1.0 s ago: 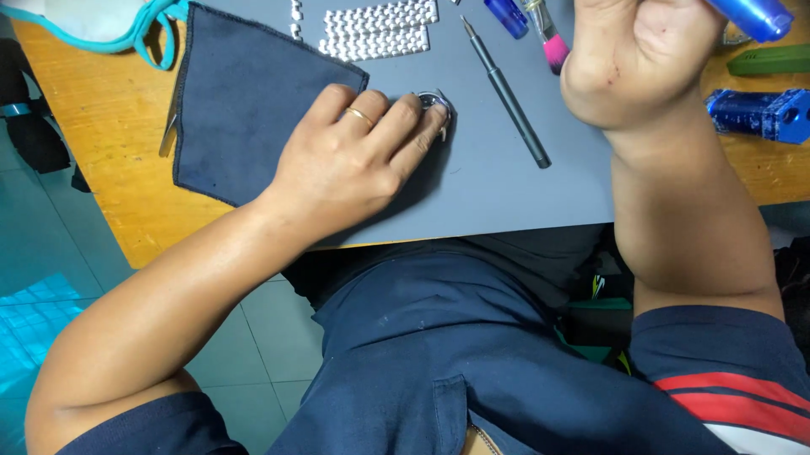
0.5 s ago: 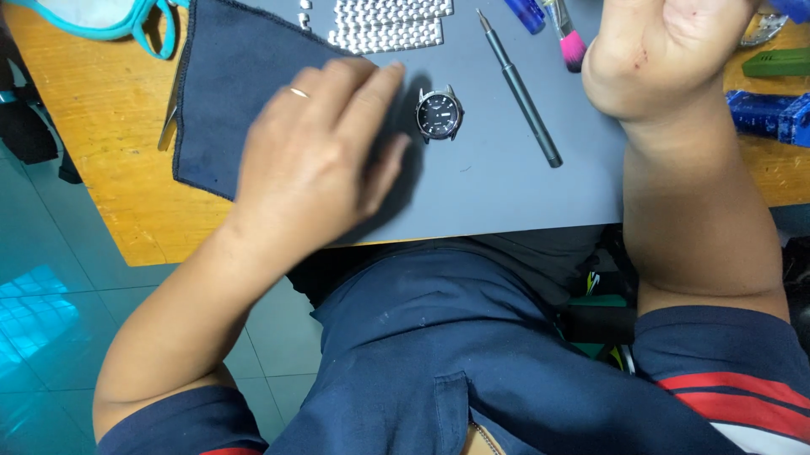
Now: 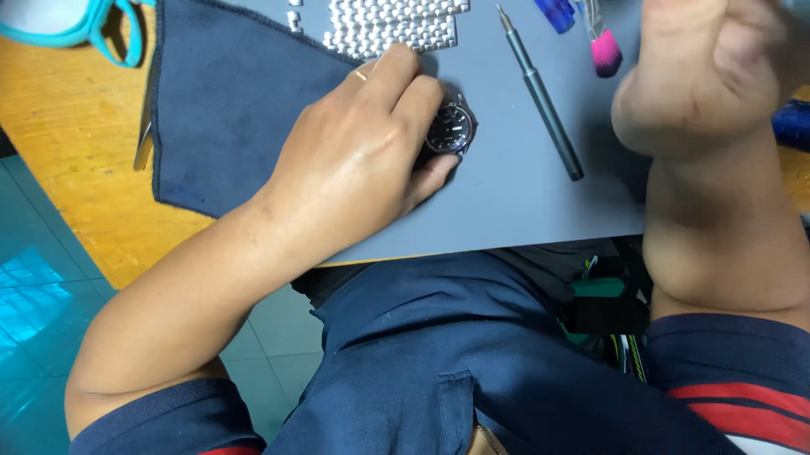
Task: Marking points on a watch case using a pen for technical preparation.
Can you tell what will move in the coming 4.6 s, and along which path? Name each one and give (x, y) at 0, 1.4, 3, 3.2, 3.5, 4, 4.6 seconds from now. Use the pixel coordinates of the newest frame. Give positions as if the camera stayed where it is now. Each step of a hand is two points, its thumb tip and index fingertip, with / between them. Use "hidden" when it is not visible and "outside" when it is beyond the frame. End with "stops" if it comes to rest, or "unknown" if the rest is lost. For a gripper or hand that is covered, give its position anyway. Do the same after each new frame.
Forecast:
round watch case: (449, 128) (469, 69) (490, 104) stops
silver and blue marker pen: hidden (600, 29) outside outside outside (651, 17) outside
blue pen cap: (554, 13) (554, 13) hidden outside (493, 44) outside outside
left hand: (436, 146)/(433, 92) (455, 131)/(490, 41) (419, 45)/(416, 22) (447, 28)/outside (466, 38)/outside outside outside
right hand: outside/(671, 16) (499, 71)/outside outside outside (480, 51)/outside outside outside

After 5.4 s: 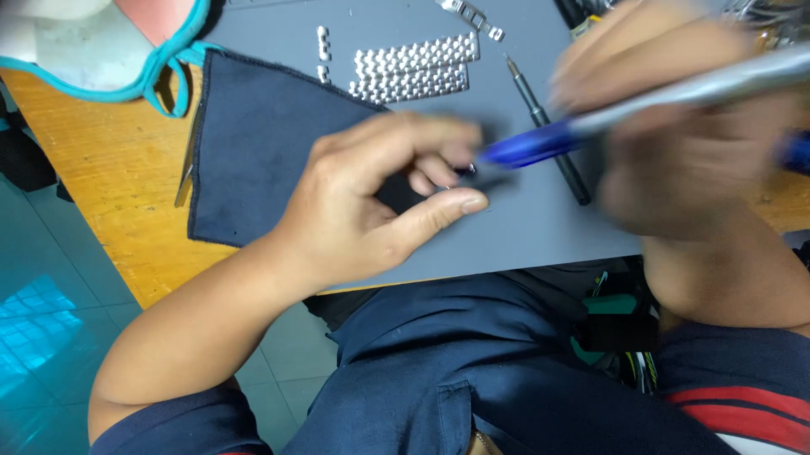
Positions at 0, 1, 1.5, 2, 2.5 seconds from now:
silver and blue marker pen: (677, 96) (671, 161) stops
blue pen cap: (529, 147) (613, 143) (613, 143) (613, 143) hidden
dark blue cloth: (272, 145) (272, 145) (272, 145) (272, 145) (395, 158)
left hand: (474, 201)/(470, 134) (409, 196)/(361, 193) (420, 204)/(380, 201) (396, 204)/(379, 198) (324, 233)/(353, 214)

